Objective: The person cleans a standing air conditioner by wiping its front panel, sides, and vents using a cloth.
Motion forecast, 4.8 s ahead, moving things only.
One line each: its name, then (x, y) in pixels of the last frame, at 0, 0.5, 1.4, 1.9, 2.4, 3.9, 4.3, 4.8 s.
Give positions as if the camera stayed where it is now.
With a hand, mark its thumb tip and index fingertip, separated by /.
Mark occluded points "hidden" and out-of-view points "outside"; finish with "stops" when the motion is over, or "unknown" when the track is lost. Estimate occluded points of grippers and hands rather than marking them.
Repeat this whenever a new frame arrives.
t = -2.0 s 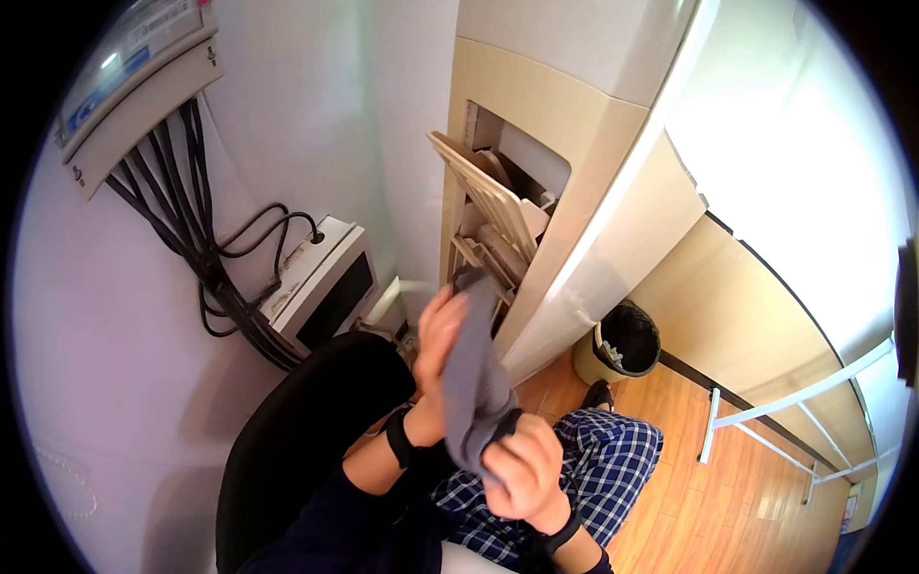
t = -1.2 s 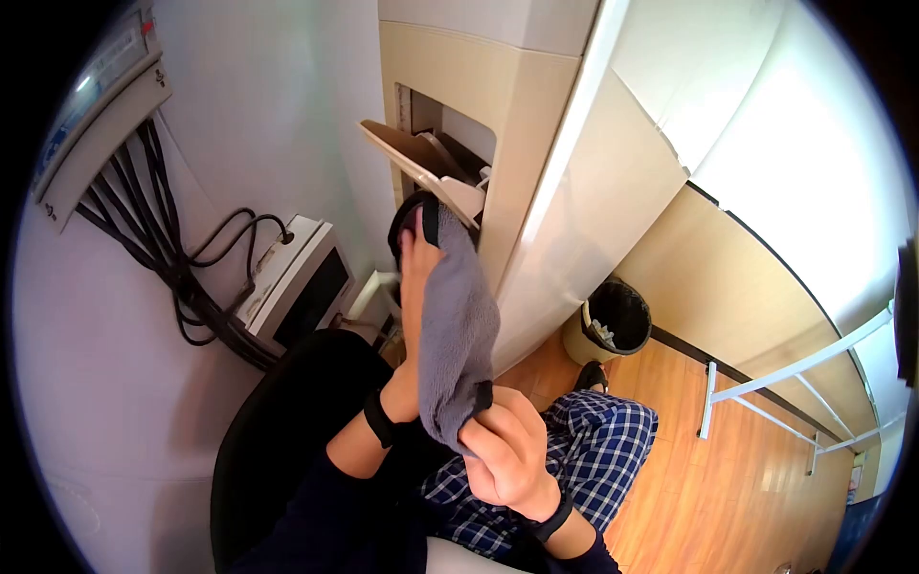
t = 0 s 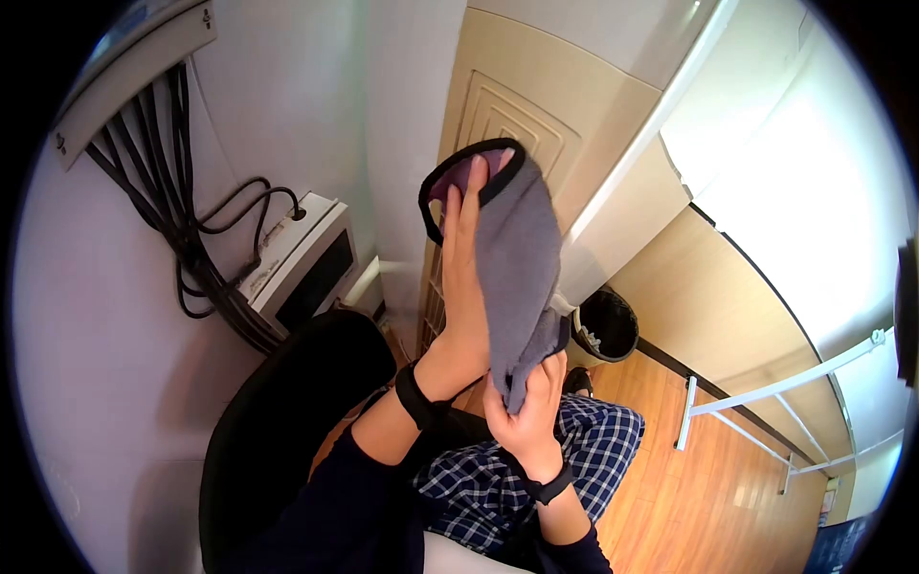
gray cleaning cloth with black trim: (514, 265) (565, 247) (504, 225) (510, 270) (487, 209) (464, 333) (460, 335) (489, 426)
beige air conditioner vent flap: (514, 136) (514, 136) (514, 136) (514, 136) (514, 136) (373, 118) (360, 126) hidden
left hand: (550, 242)/(525, 173) (542, 200)/(537, 119) (472, 147)/(478, 94) (497, 248)/(505, 192) (515, 174)/(492, 95) (473, 338)/(470, 305) (445, 330)/(444, 299) (463, 367)/(460, 342)
right hand: (489, 382)/(511, 351) (502, 367)/(533, 330) (500, 359)/(517, 314) (502, 369)/(510, 330) (486, 343)/(481, 295) (500, 419)/(501, 386) (505, 419)/(510, 392) (575, 450)/(572, 445)

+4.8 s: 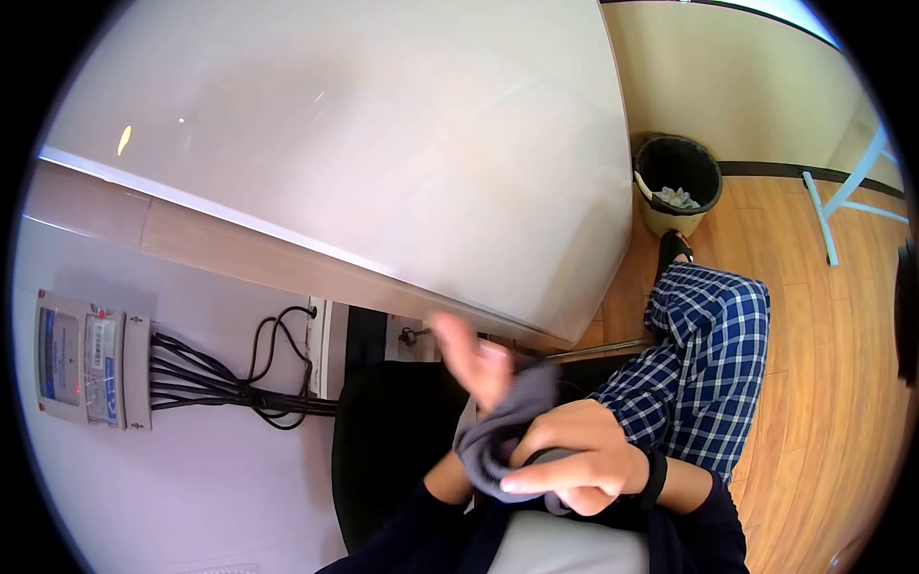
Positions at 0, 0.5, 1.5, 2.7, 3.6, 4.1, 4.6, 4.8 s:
gray cleaning cloth with black trim: (505, 428) (425, 313) (531, 332) outside hidden hidden hidden hidden
left hand: (502, 349)/(489, 325) (480, 378)/(470, 358) (534, 369)/(538, 355) (824, 204)/(807, 185) unknown
right hand: (547, 467)/(507, 480) (425, 351)/(382, 324) (532, 352)/(513, 330) unknown

